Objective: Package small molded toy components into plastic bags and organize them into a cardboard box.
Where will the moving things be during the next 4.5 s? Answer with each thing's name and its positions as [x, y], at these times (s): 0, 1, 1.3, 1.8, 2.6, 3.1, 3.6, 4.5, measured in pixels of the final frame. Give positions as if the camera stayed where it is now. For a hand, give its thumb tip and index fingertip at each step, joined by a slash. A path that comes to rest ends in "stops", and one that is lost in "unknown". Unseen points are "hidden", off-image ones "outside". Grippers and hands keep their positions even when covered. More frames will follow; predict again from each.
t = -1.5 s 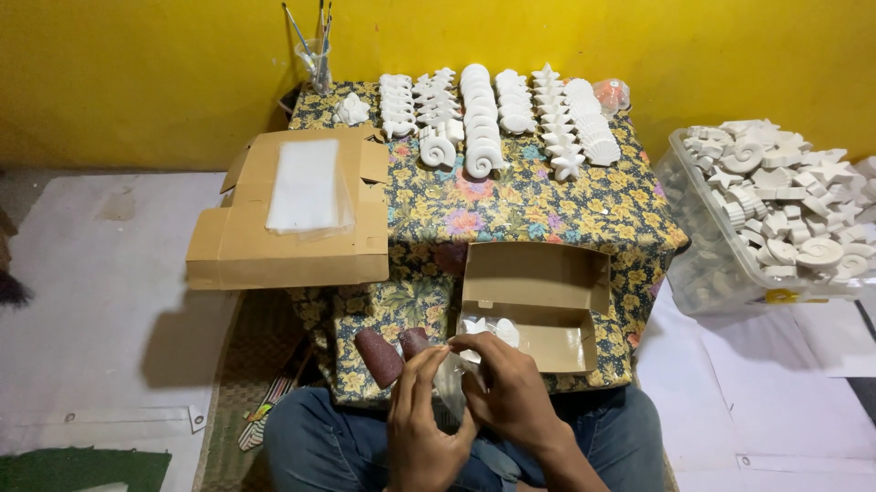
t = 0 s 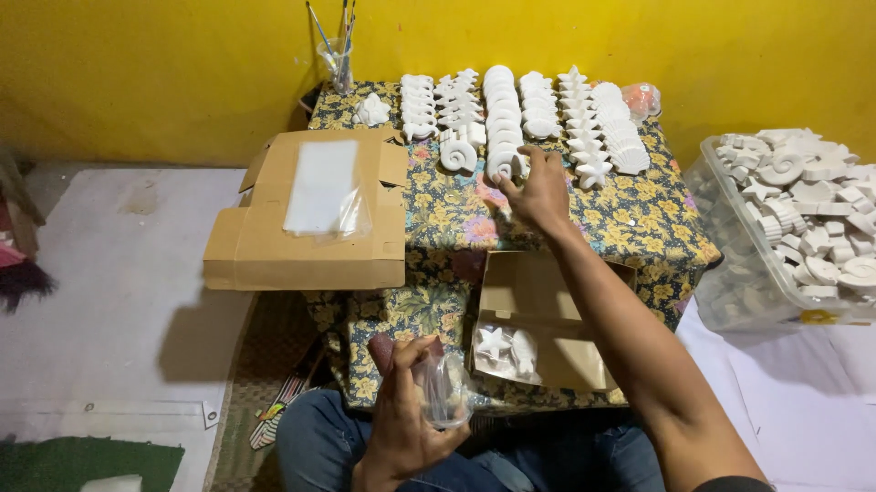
clear plastic bag: [443, 390] [432, 383] [434, 381] [446, 384] [486, 416] [503, 422] [503, 433] [509, 424]
white molded spiral shell: [508, 167] [504, 165] [506, 173] [483, 214] [542, 414] [551, 419] [528, 434] [528, 417]
left hand: [459, 413]/[429, 338] [452, 404]/[413, 334] [452, 402]/[413, 332] [462, 406]/[433, 335] [501, 433]/[483, 375] [531, 432]/[503, 377] [523, 450]/[514, 399] [509, 416]/[511, 386]
right hand: [495, 176]/[518, 151] [500, 163]/[510, 138] [493, 171]/[507, 167] [482, 225]/[498, 168] [530, 409]/[548, 366] [528, 413]/[548, 370] [506, 433]/[524, 380] [526, 430]/[527, 389]

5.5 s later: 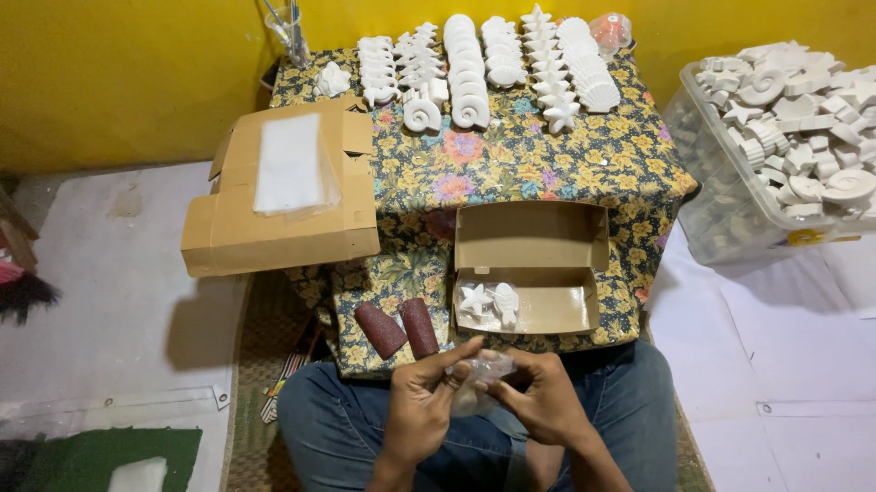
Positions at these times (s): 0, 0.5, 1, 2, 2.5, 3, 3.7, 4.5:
clear plastic bag: [479, 380] [509, 342] [496, 348] [425, 332] [435, 335] [436, 340] stops
white molded spiral shell: [468, 394] [490, 362] [456, 350] [389, 345] [398, 338] stops
left hand: [471, 366]/[478, 341] [485, 376]/[480, 334] [447, 354]/[455, 337] [378, 346]/[388, 331] [388, 339]/[399, 322] [385, 339]/[395, 320] [384, 341]/[395, 324] [389, 342]/[399, 326]
right hand: [477, 383]/[477, 375] [513, 353]/[513, 349] [552, 356]/[570, 311] [426, 214]/[428, 205] [400, 125]/[416, 116] [373, 115]/[379, 95] [391, 104]/[381, 89] [390, 103]/[385, 91]

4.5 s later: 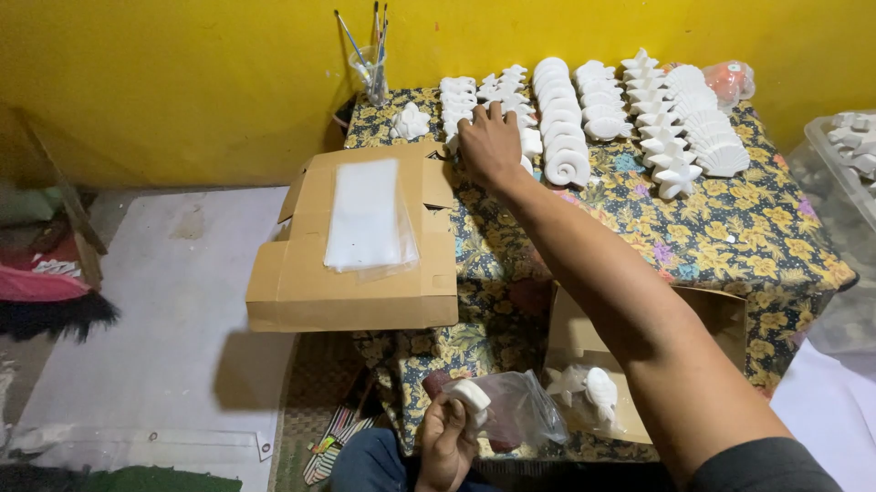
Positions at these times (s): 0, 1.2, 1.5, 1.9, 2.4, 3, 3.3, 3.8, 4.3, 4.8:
clear plastic bag: [509, 409] [520, 407] [531, 418] [535, 424] [534, 423] [535, 418] [531, 425] [536, 427] [543, 444] [541, 435]
white molded spiral shell: [467, 402] [477, 398] [488, 404] [488, 404] [484, 402] [490, 401] [496, 406] [505, 412] hidden hidden
white molded turtle-like figure: hidden [620, 411] [618, 435] [594, 435] [593, 429] [585, 413] [577, 408] [590, 413] [572, 416] [561, 419]
left hand: [458, 400]/[467, 380] [470, 400]/[475, 385] [479, 405]/[485, 387] [481, 404]/[488, 381] [478, 401]/[485, 378] [483, 401]/[490, 374] [493, 406]/[501, 380] [508, 412]/[487, 359] [567, 442]/[550, 440] [547, 425]/[542, 426]
right hand: [473, 143]/[469, 131] [612, 428]/[620, 391] [612, 449]/[616, 412] [598, 446]/[608, 436] [598, 435]/[616, 439] [592, 425]/[599, 416] [573, 429]/[591, 406] [587, 424]/[597, 396] [569, 422]/[582, 401] [568, 428]/[574, 410]

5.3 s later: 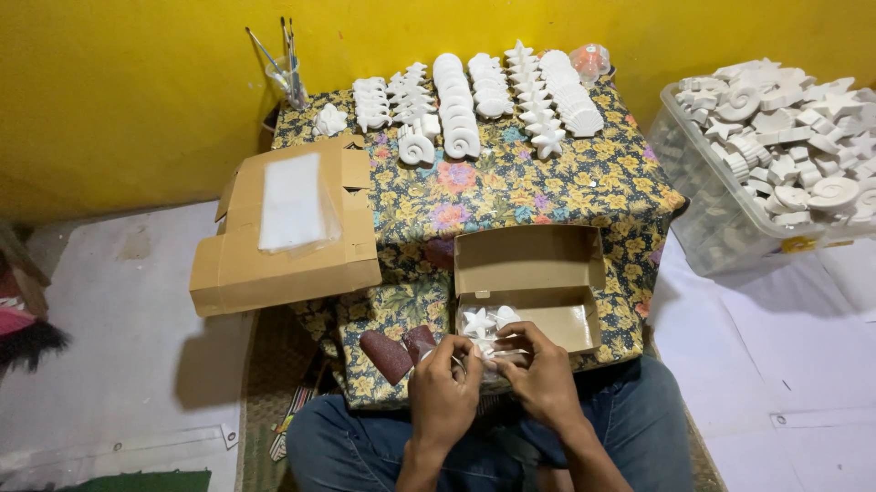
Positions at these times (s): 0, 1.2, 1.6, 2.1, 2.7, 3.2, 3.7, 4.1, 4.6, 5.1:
clear plastic bag: [475, 364] [465, 364] [462, 369] [468, 361] [482, 364] [504, 369] [486, 388] [487, 391] stops
white molded spiral shell: hidden hidden [441, 367] [442, 369] [469, 374] [479, 389] [458, 398] [457, 399] [469, 411] [469, 408]
white molded turtle-like figure: [490, 351] hidden [476, 364] [483, 354] [496, 367] [518, 373] [499, 391] [501, 393] [503, 387] [507, 390]
left hand: [475, 350]/[474, 356] [477, 358]/[479, 363] [459, 387]/[440, 328] [453, 388]/[441, 345] [490, 400]/[478, 358] [506, 389]/[504, 375] [489, 407]/[488, 379] [483, 409]/[474, 374] [497, 429]/[498, 388] [497, 421]/[493, 373]
right hand: [492, 368]/[498, 337] [479, 356]/[480, 313] [484, 363]/[479, 323] [494, 340]/[505, 310] [484, 344]/[492, 325] [519, 327]/[525, 324] [523, 384]/[524, 392] [509, 401]/[501, 389] [503, 370]/[502, 369] [502, 373]/[498, 353]

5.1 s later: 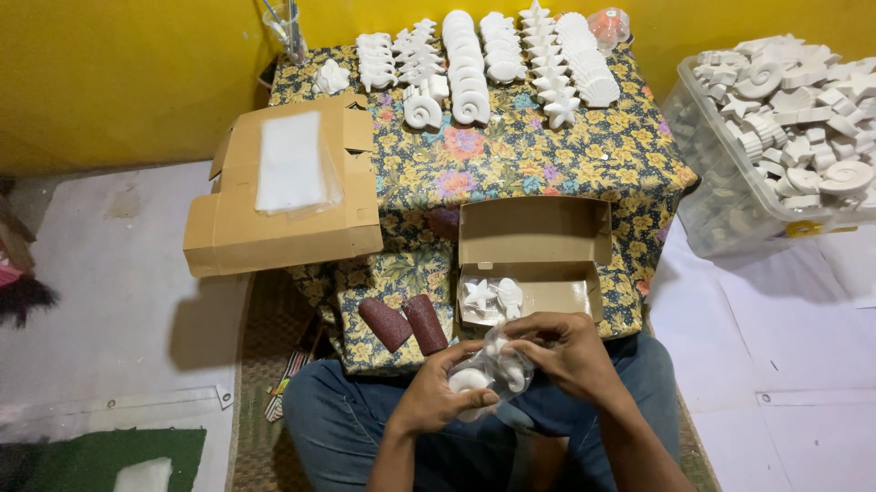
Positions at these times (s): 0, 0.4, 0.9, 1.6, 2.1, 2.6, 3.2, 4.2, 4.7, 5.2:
clear plastic bag: [490, 373] [491, 373] [499, 381] [493, 379] [512, 390] [571, 408] [543, 381] [557, 326] [526, 317] [522, 320]
white molded spiral shell: [469, 384] [470, 383] [488, 412] [474, 411] [512, 403] hidden hidden hidden [515, 336] [491, 329]
white molded turtle-like figure: [509, 368] [505, 369] [506, 372] [503, 369] [509, 374] [574, 396] hidden hidden [521, 322] [515, 328]
left hand: [498, 397]/[494, 349] [498, 384]/[497, 341] [501, 367]/[503, 367] [501, 365]/[492, 354] [500, 387]/[500, 363] [592, 400]/[571, 384] [561, 361]/[557, 361] [573, 289]/[565, 278] [524, 282]/[510, 255] [497, 330]/[499, 308]
right hand: [505, 350]/[502, 330] [503, 342]/[499, 333] [515, 323]/[499, 325] [505, 368]/[504, 363] [509, 379]/[504, 373] [581, 403]/[578, 396] [544, 379]/[542, 383] [545, 350]/[543, 335] [533, 312]/[540, 301] [540, 314]/[551, 302]

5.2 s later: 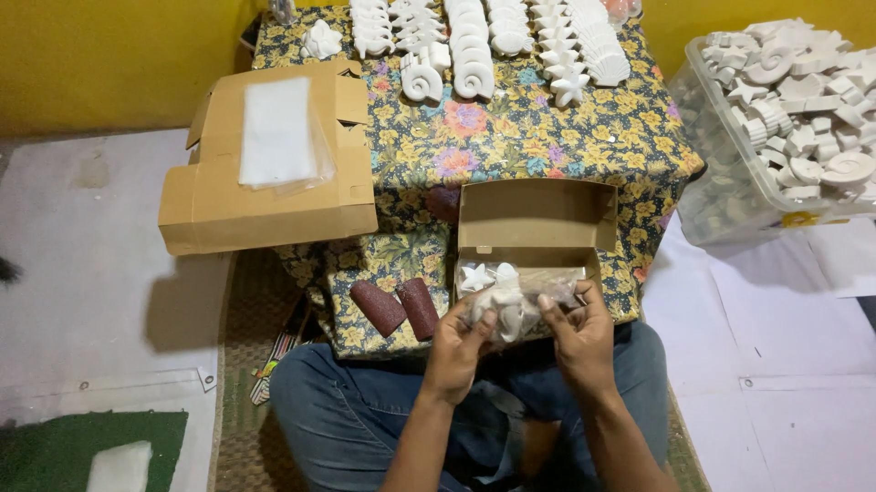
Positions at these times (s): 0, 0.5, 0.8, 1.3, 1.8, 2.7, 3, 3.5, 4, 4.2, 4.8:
clear plastic bag: [520, 305] [507, 313] [508, 326] [521, 339] [527, 331] [570, 291] [578, 263] [560, 267] [573, 271] [569, 273] [566, 281]
white molded spiral shell: [487, 313] [474, 313] [477, 322] [485, 330] [486, 327] [546, 311] [561, 285] [548, 284] hidden hidden hidden
white molded turtle-like figure: [512, 313] [501, 320] [505, 333] [515, 344] [526, 335] [574, 291] [582, 261] [559, 268] [568, 285] stops
left hand: [494, 315]/[495, 292] [494, 315]/[487, 291] [497, 326]/[495, 294] [504, 339]/[508, 302] [505, 331]/[510, 302] [565, 323]/[551, 286] [570, 302]/[555, 270] [546, 277]/[537, 252] [557, 295]/[558, 258] [569, 303]/[558, 255] [535, 295]/[557, 261]
right hand: [540, 300]/[551, 288] [565, 312]/[548, 318] [539, 324]/[524, 313] [529, 352]/[523, 341] [552, 327]/[549, 321] [604, 245]/[600, 224] [610, 208]/[595, 198] [583, 228]/[559, 212] [572, 268]/[578, 220] [586, 271]/[576, 236] [589, 281]/[583, 248]

